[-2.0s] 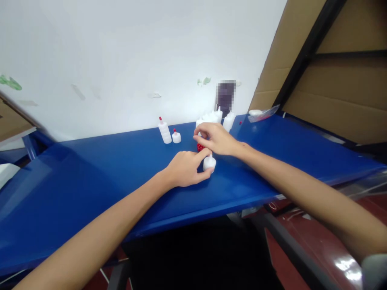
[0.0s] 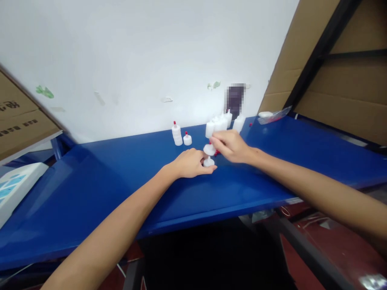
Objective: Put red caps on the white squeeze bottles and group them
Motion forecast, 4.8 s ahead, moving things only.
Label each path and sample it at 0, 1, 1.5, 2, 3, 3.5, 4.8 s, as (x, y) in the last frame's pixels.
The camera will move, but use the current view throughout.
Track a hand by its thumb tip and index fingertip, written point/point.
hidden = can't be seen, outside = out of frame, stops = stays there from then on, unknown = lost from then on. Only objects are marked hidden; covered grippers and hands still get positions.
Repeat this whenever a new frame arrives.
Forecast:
white nozzle lid: (209, 149) (187, 135) stops
right hand: (211, 139)/(223, 147) (187, 128)/(193, 132) (213, 151)/(211, 148) (213, 152)/(212, 151) (204, 155)/(211, 156) (204, 157)/(212, 160) (201, 159)/(212, 164)

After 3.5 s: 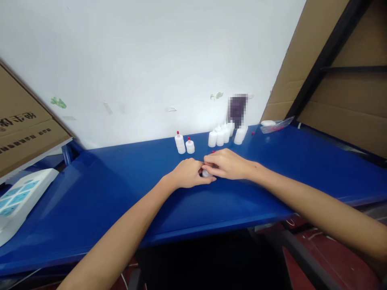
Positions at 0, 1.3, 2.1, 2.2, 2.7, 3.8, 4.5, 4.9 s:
white nozzle lid: (206, 173) (207, 175) (190, 134) (191, 136) (189, 141) stops
small red cap: hidden hidden hidden hidden hidden (214, 163) (208, 169) hidden
right hand: (206, 167)/(214, 170) (203, 169)/(214, 173) (189, 128)/(194, 133) (187, 129)/(194, 135) (183, 130)/(194, 137) (217, 167)/(217, 166) (213, 173)/(210, 171) (210, 173)/(213, 175)

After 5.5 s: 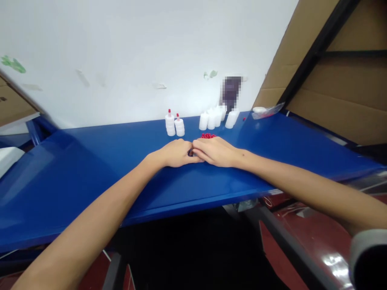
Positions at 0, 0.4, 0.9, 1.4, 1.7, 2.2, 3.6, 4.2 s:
white nozzle lid: (197, 151) (198, 149) (177, 104) (177, 114) stops
small red cap: hidden hidden (175, 97) (173, 107) stops
left hand: (201, 160)/(189, 159) (203, 153)/(193, 152) (199, 150)/(194, 150) (198, 151)/(194, 150) (197, 151)/(194, 150) (198, 151)/(194, 150) (194, 146)/(195, 142) (194, 147)/(196, 137)
right hand: (194, 151)/(198, 154) (197, 142)/(201, 145) (174, 101)/(176, 103) (175, 111)/(177, 112) (177, 112)/(178, 113) (193, 103)/(195, 109) (215, 121)/(211, 113) (215, 117)/(213, 117)

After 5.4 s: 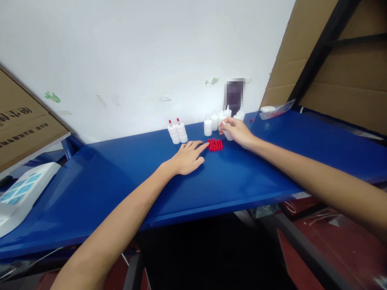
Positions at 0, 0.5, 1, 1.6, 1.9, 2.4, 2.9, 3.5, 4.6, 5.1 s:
stack of white nozzle lids: (227, 133) (228, 134) (226, 131) (225, 131) (216, 142) (216, 144) (219, 144) hidden hidden (223, 129)
small red cap: hidden hidden hidden hidden hidden (209, 143) (214, 142) hidden hidden (212, 130)
left hand: (202, 157)/(209, 145) (202, 158)/(208, 145) (206, 158)/(209, 146) (205, 156)/(209, 155) (205, 156)/(209, 155) (206, 146)/(209, 144) (213, 147)/(217, 145) (222, 132)/(225, 131) (217, 141)/(222, 138) (213, 132)/(213, 129)
right hand: (222, 128)/(221, 128) (222, 128)/(221, 129) (219, 130)/(220, 133) (221, 133)/(218, 133) (214, 145)/(209, 143) (215, 146)/(214, 149) (215, 146)/(215, 148) (222, 129)/(223, 140) (216, 136)/(219, 142) (219, 126)/(218, 131)

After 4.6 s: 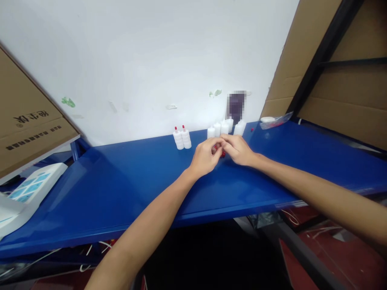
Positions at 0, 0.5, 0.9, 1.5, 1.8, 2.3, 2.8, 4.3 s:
stack of white nozzle lids: hidden (227, 137) (229, 141) (228, 143) (228, 144) (226, 140) (226, 146) hidden
white nozzle lid: hidden (221, 139) (203, 143) (201, 148) hidden hidden hidden hidden
small red cap: hidden (216, 137) (199, 139) (199, 143) hidden hidden hidden (200, 142)
left hand: (220, 148)/(226, 145) (216, 139)/(217, 136) (201, 141)/(200, 140) (200, 147)/(200, 144) (202, 142)/(203, 138) (217, 144)/(222, 142) (219, 144)/(225, 137) (218, 149)/(225, 143)
right hand: (220, 143)/(222, 149) (223, 133)/(221, 138) (227, 135)/(226, 140) (221, 137)/(222, 144) (221, 137)/(223, 144) (223, 133)/(220, 140) (221, 137)/(225, 150) (220, 145)/(219, 149)

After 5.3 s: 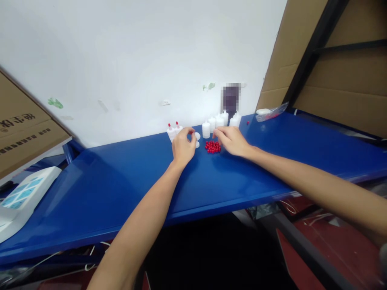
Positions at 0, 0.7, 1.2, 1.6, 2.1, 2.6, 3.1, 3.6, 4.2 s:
left hand: (193, 135)/(195, 133) (204, 141)/(208, 138) (206, 147)/(206, 145) (206, 148)/(206, 146) (204, 138)/(204, 137) (215, 140)/(216, 143) (215, 140)/(217, 142) (214, 140)/(218, 142) (213, 142)/(219, 139)
right hand: (215, 131)/(215, 141) (213, 133)/(218, 144) (214, 133)/(217, 144) (214, 133)/(217, 144) (213, 138)/(222, 144) (215, 146)/(209, 135) (214, 146)/(208, 136) (214, 145)/(208, 135) (215, 140)/(209, 134)

